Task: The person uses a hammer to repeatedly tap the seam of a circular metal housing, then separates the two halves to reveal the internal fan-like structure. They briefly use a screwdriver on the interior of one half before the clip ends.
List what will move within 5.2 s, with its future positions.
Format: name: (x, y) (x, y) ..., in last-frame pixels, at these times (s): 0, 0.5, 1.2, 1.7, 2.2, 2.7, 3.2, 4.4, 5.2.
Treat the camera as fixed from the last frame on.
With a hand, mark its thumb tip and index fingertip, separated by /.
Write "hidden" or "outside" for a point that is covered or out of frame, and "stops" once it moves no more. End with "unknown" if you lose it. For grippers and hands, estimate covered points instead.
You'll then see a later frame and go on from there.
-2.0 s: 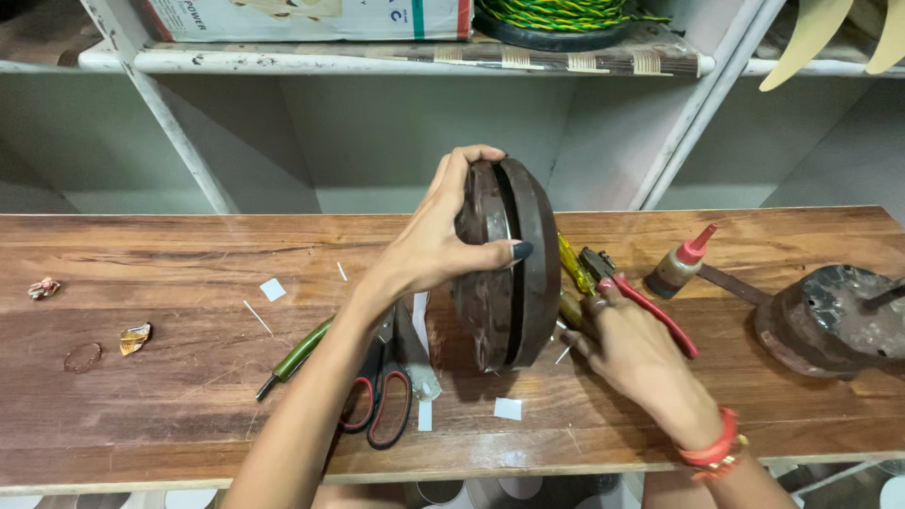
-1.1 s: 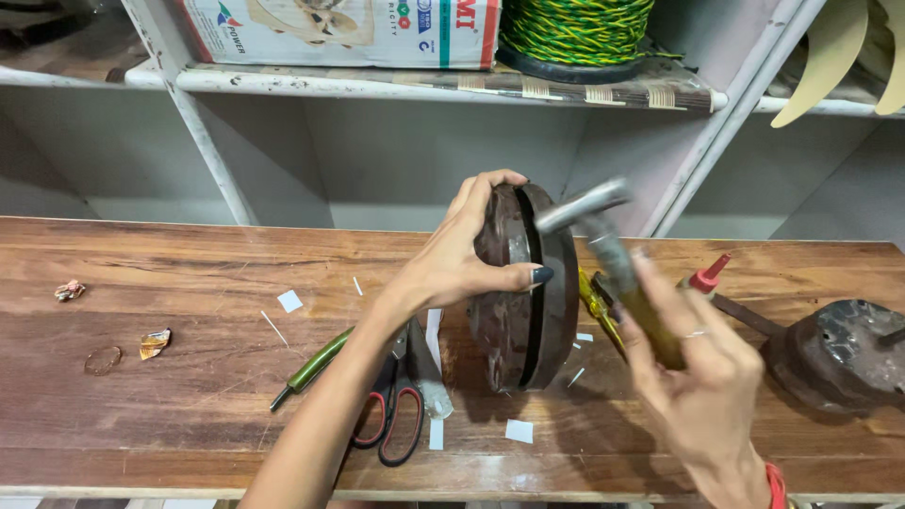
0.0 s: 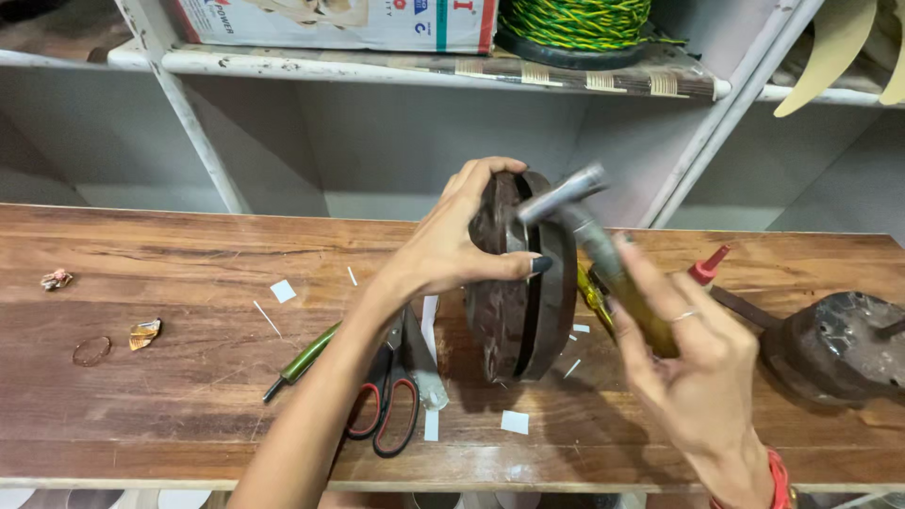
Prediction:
steel hammer with wooden handle: (622, 283) (664, 271) (618, 286) (641, 273) (653, 275) (651, 285) (608, 334) (646, 389) (646, 389)
left hand: (532, 269)/(517, 164) (533, 273)/(520, 167) (533, 270)/(524, 165) (534, 273)/(524, 164) (533, 275)/(525, 165) (537, 278)/(527, 168) (535, 276)/(525, 166) (525, 357)/(492, 204) (470, 315)/(454, 232)
right hand: (626, 307)/(632, 245) (643, 299)/(685, 235) (623, 311)/(631, 252) (635, 302)/(659, 232) (640, 297)/(668, 231) (642, 291)/(663, 232) (609, 345)/(607, 296) (531, 409)/(592, 249) (575, 335)/(579, 233)

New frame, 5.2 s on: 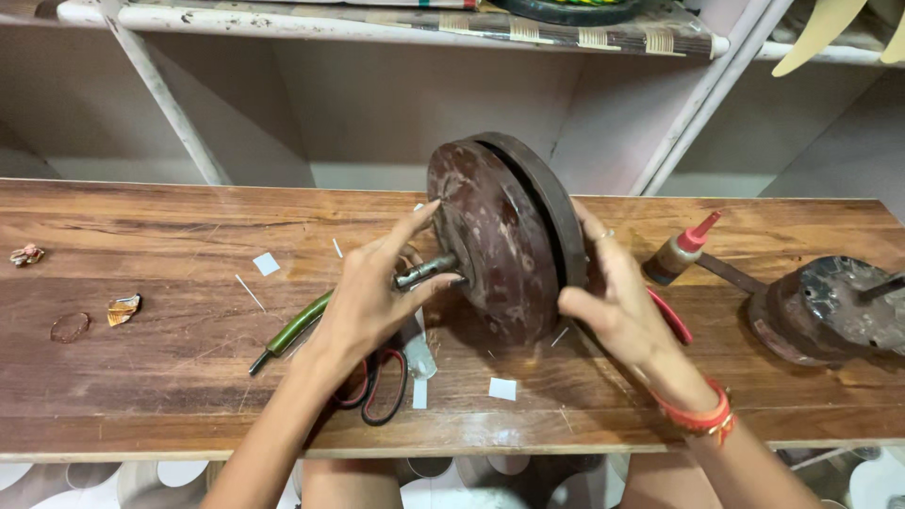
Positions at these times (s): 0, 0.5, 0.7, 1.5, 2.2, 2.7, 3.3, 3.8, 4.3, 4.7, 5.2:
round brown metal fan motor housing: (505, 238) (505, 247) (492, 276) (498, 284) (477, 296) (482, 300) (483, 301) (478, 304) (479, 299) stops
left hand: (450, 284)/(432, 198) (457, 247)/(438, 234) (438, 247)/(449, 232) (493, 253)/(486, 182) (417, 247)/(412, 261) (392, 248)/(392, 252) (385, 243)/(381, 289) (379, 254)/(405, 264) (385, 237)/(363, 277) (394, 213)/(366, 229) (412, 235)/(410, 220)
right hand: (556, 300)/(561, 196) (574, 256)/(561, 250) (576, 268)/(570, 273) (583, 323)/(569, 273) (573, 329)/(559, 245) (577, 334)/(563, 246) (593, 247)/(572, 219) (501, 399)/(532, 310) (506, 397)/(583, 291) (520, 397)/(563, 316) (511, 392)/(558, 297)

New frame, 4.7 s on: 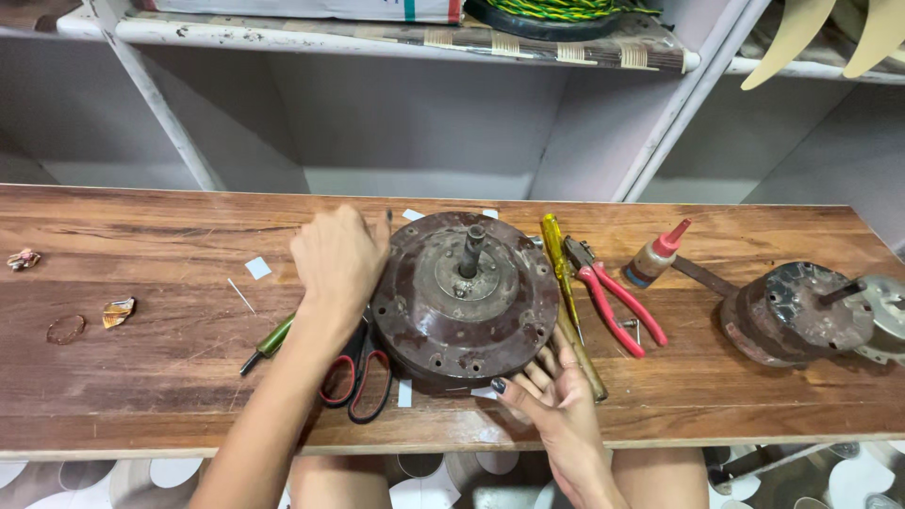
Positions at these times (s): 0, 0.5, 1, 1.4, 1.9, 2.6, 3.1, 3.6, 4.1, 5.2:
round brown metal fan motor housing: (465, 298) (460, 296) (491, 276) (501, 257) (480, 251) (424, 251) (424, 253) (418, 256) (418, 254) (409, 257)
steel hammer with wooden handle: (568, 336) (568, 336) (568, 336) (568, 336) (568, 336) hidden hidden hidden hidden (535, 296)
left hand: (383, 214)/(357, 230) (401, 236)/(401, 222) (401, 228)/(412, 241) (413, 243)/(432, 241) (378, 193)/(433, 214) (442, 172)/(421, 120) (412, 167)/(410, 141) (404, 166)/(411, 145) (401, 333)/(373, 192) (421, 313)/(409, 159)
right hand: (501, 391)/(545, 314) (492, 387)/(540, 296) (533, 350)/(573, 241) (540, 332)/(556, 189) (524, 319)/(524, 184) (441, 331)/(430, 192) (431, 320)/(425, 184) (434, 346)/(473, 201) (420, 348)/(453, 174) (537, 334)/(573, 306)

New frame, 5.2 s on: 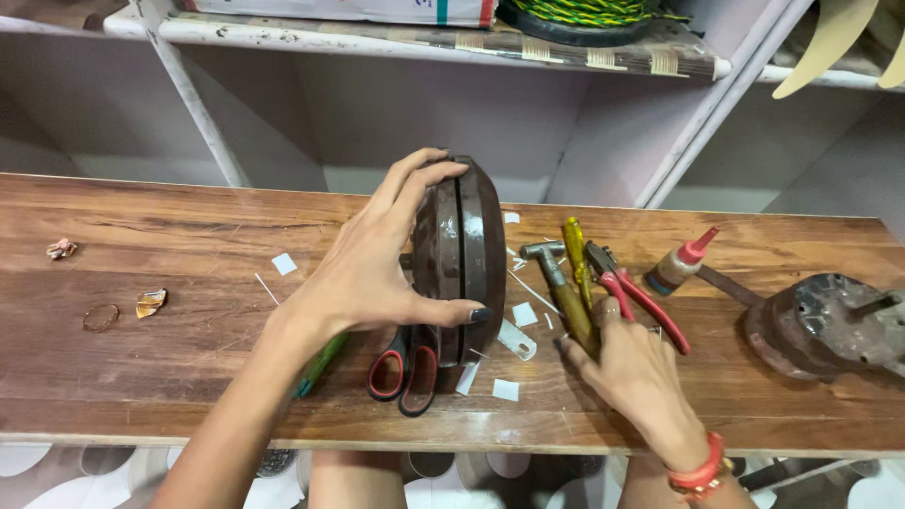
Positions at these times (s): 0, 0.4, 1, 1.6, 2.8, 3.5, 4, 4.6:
steel hammer with wooden handle: (570, 304) (588, 291) (601, 242) (543, 264) (580, 266) (550, 267) (590, 258) (539, 272)
right hand: (569, 343)/(605, 315) (594, 330)/(592, 276) (587, 293)/(627, 222) (559, 309)/(567, 238) (580, 301)/(606, 242) (567, 305)/(578, 244) (588, 294)/(617, 231) (563, 310)/(562, 251)

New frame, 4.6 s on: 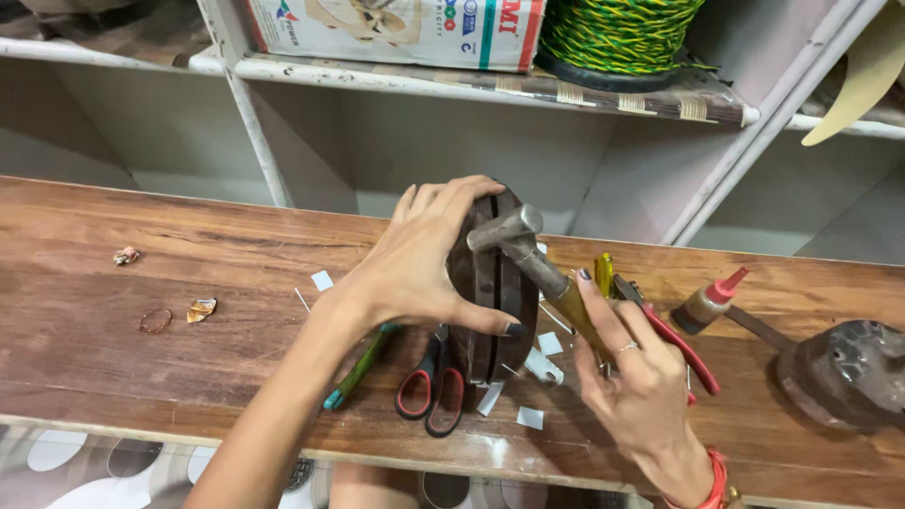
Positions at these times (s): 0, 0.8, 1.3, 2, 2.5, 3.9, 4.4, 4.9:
steel hammer with wooden handle: (566, 297) (587, 293) (619, 286) (617, 287) (604, 300) (617, 288) (574, 293) (606, 279)
left hand: (504, 327)/(493, 186) (503, 324)/(501, 189) (502, 319)/(494, 189) (499, 307)/(496, 184) (500, 311)/(496, 187) (493, 300)/(497, 183) stops
right hand: (585, 336)/(587, 279) (598, 330)/(611, 273) (611, 319)/(638, 266) (609, 324)/(635, 266) (605, 328)/(620, 275) (613, 316)/(639, 262) (593, 334)/(593, 276) (612, 312)/(625, 257)

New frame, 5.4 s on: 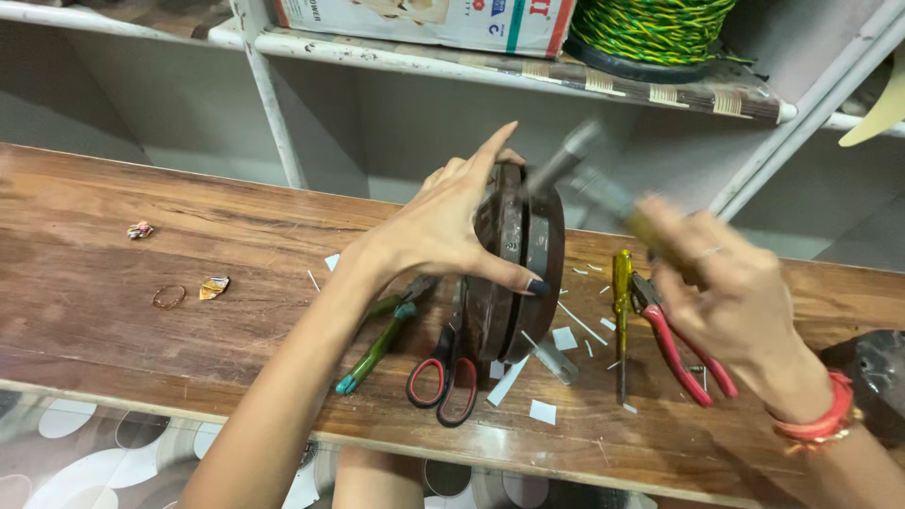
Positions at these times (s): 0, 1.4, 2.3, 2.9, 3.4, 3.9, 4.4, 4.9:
round brown metal fan motor housing: (515, 263) (513, 267) (510, 265) (514, 265) (521, 235) stops
steel hammer with wooden handle: (646, 228) (662, 260) (598, 277) (601, 266) (645, 265) (585, 270) (611, 263) (649, 274)
left hand: (522, 288)/(504, 122) (520, 297)/(514, 143) (515, 297)/(519, 162) (497, 331)/(535, 170) (522, 261)/(533, 138) stops
right hand: (661, 260)/(648, 196) (649, 293)/(682, 230) (613, 318)/(618, 256) (611, 302)/(618, 240) (638, 290)/(667, 242) (604, 313)/(605, 250) (627, 298)/(631, 243) (648, 293)/(670, 248)

